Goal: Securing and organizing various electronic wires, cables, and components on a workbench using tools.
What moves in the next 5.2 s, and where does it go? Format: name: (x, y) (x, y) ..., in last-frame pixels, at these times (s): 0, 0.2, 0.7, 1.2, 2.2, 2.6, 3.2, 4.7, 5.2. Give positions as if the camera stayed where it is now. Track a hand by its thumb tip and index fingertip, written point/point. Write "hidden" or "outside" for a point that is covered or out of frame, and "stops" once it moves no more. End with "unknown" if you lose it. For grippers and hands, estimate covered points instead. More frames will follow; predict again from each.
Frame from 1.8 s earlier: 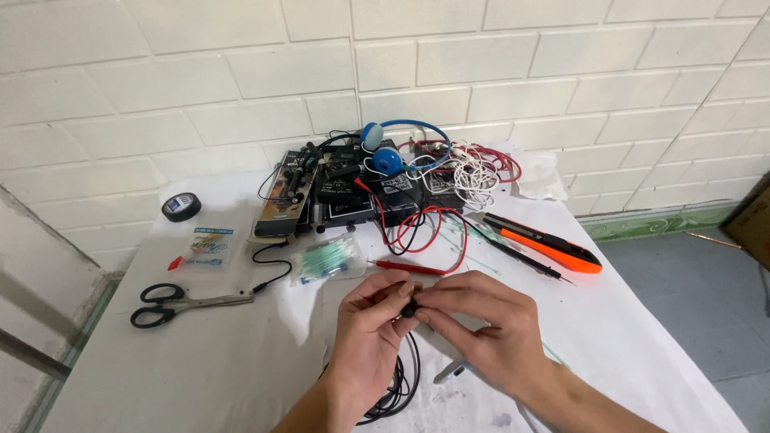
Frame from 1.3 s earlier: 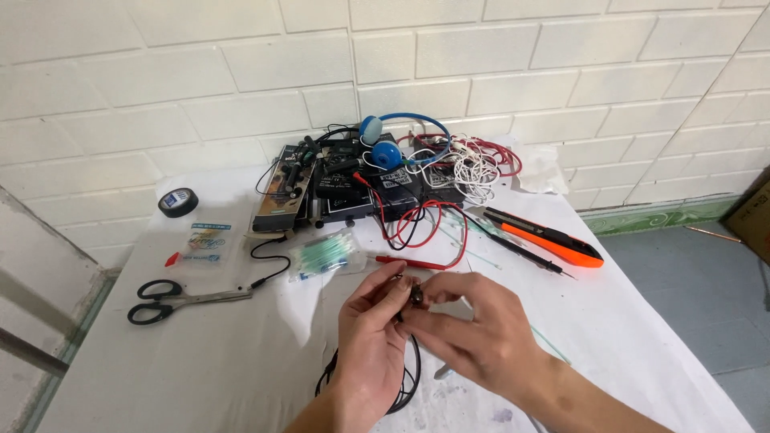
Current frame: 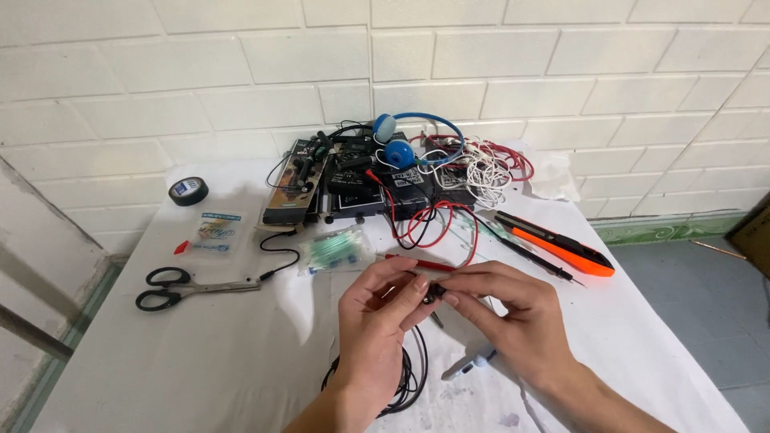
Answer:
black wired earphones: (411, 361) (411, 361) (416, 362) (415, 362) (408, 368) (412, 367) (419, 367) (366, 362) (365, 358)
small black earbud cap: (436, 290) (438, 289) (432, 296) (425, 299) (423, 313) (423, 319) hidden (440, 322) (438, 323)
left hand: (424, 281)/(417, 267) (425, 283)/(417, 267) (420, 284)/(415, 265) (415, 290)/(409, 267) (412, 300)/(409, 281) (421, 299)/(416, 282) (414, 288)/(412, 268) (432, 303)/(440, 313) (425, 303)/(456, 300)
right hand: (449, 301)/(442, 283) (450, 302)/(445, 283) (443, 306)/(435, 289) (436, 309)/(429, 296) (425, 333)/(414, 313) (431, 324)/(424, 319) (424, 315)/(424, 305) (447, 325)/(448, 311) (437, 333)/(444, 315)

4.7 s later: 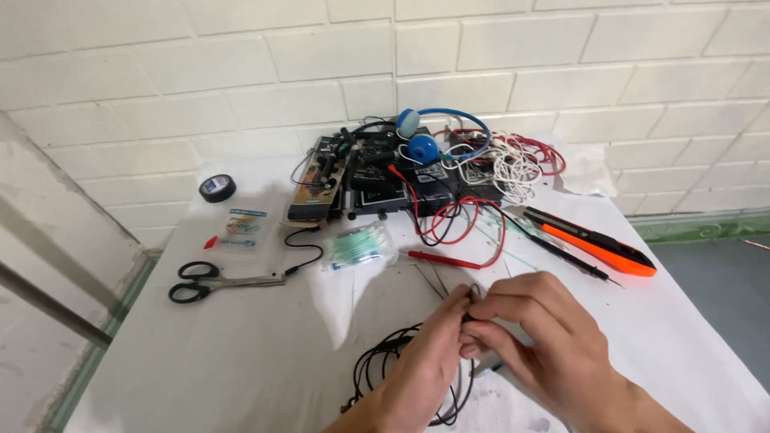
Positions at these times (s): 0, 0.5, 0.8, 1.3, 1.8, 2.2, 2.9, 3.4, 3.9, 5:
black wired earphones: (391, 358) (390, 355) (387, 356) (386, 356) (384, 357) (385, 356) (451, 359) (444, 364) (443, 372) (368, 368)
small black earbud cap: (468, 320) (466, 321) (468, 319) (469, 326) (469, 331) (469, 332) (517, 251) (498, 277) (472, 309) (463, 314)
left hand: (459, 300)/(467, 311) (452, 301)/(485, 298) (447, 310)/(471, 278) (449, 310)/(470, 291) (447, 326)/(463, 287) (450, 313)/(473, 305) (450, 292)/(450, 324) (447, 287)/(465, 300) (447, 292)/(440, 300) (458, 289)/(450, 326)
right hand: (476, 323)/(477, 309) (466, 332)/(473, 314) (469, 330)/(472, 307) (475, 342)/(478, 311) (477, 345)/(477, 313) (474, 349)/(477, 315) (530, 246)/(509, 257) (506, 289)/(491, 262) (483, 319)/(477, 299) (475, 332)/(471, 320)

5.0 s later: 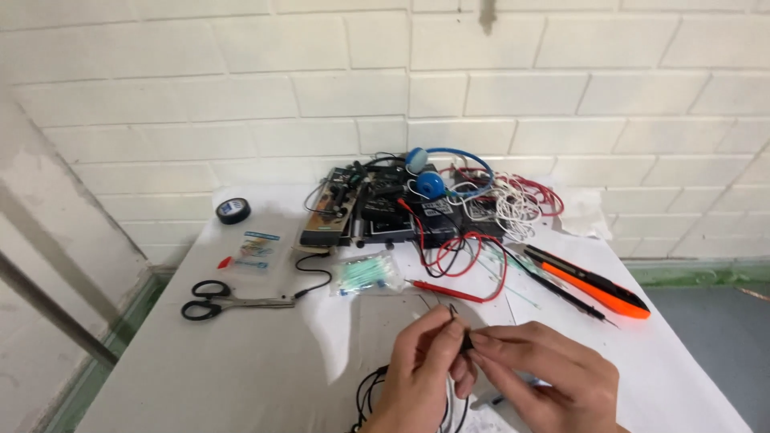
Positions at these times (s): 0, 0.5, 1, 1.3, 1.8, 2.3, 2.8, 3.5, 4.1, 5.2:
black wired earphones: (375, 391) (383, 387) (373, 394) (421, 397) (406, 410) (383, 397) (387, 397) (382, 403) (388, 409) (392, 410)
left hand: (463, 319)/(454, 354) (463, 325)/(471, 334) (443, 309)/(456, 318) (428, 293)/(433, 296) (411, 406)/(416, 396) (311, 356)/(332, 286) (294, 348)/(310, 276) (307, 356)/(335, 294) (351, 312)/(356, 272) (376, 295)/(382, 277)
right hand: (479, 359)/(475, 348) (467, 367)/(470, 351) (369, 247)/(369, 249) (395, 230)/(394, 229) (470, 283)/(480, 288) (408, 240)/(409, 245) (461, 187)/(444, 184) (412, 249)/(421, 252) (415, 251)/(417, 252) (429, 260)/(424, 281)

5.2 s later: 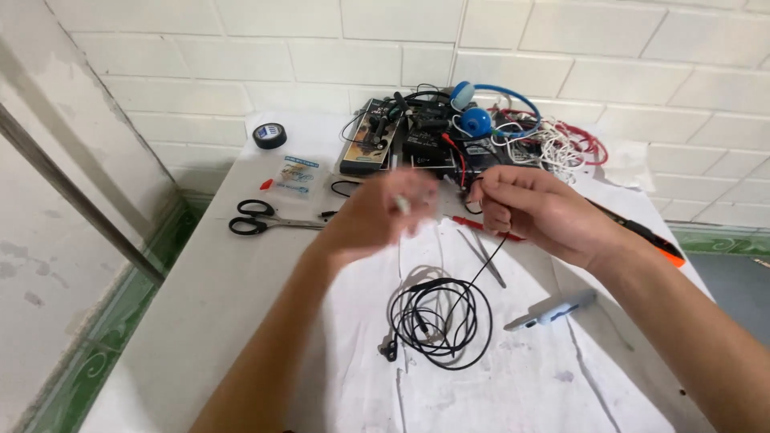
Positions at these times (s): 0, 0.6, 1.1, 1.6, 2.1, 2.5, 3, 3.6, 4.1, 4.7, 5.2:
black wired earphones: (438, 318) (444, 303) (448, 284) (453, 285) (482, 270) (518, 217) (423, 263) (381, 247) (387, 262) (398, 267) (392, 266)
metal tweezers: (485, 256) (485, 256) (485, 256) (485, 256) (485, 256) (485, 256) (485, 256) (485, 256) (485, 256) (485, 256) (517, 243)
left hand: (431, 214)/(433, 199) (427, 286)/(431, 267) (426, 257)/(440, 241) (455, 248)/(470, 221) (469, 228)/(473, 167) (485, 250)/(491, 243) (218, 110)/(248, 119) (406, 195)/(429, 167) (484, 305)/(510, 283) (487, 342)/(478, 330) (478, 329)/(487, 310)
right hand: (487, 183)/(478, 204) (463, 264)/(478, 259) (472, 288)/(508, 272) (463, 266)/(471, 257) (512, 224)/(506, 225) (595, 148)/(586, 163) (537, 300)/(521, 291) (406, 308)/(417, 290) (533, 349)/(526, 321) (592, 344)/(581, 334) (481, 244)/(495, 234)

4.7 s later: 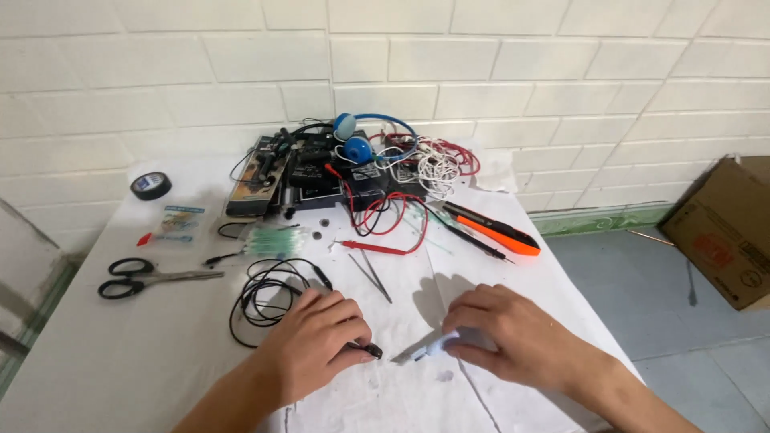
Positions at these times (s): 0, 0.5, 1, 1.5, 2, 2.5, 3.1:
metal tweezers: (372, 275) (392, 258) (415, 238) (407, 263) (394, 281) (394, 288) (392, 290)
left hand: (372, 357)/(363, 346) (366, 345)/(375, 325) (385, 303)/(394, 282) (379, 293)/(386, 273) (366, 287)/(372, 261) (365, 292)/(372, 277) (368, 294)/(376, 282)
right hand: (449, 339)/(443, 331) (361, 263)/(378, 250) (421, 240)/(401, 227) (405, 267)/(395, 253) (403, 291)/(393, 277) (401, 297)/(392, 288) (396, 300)/(389, 291)

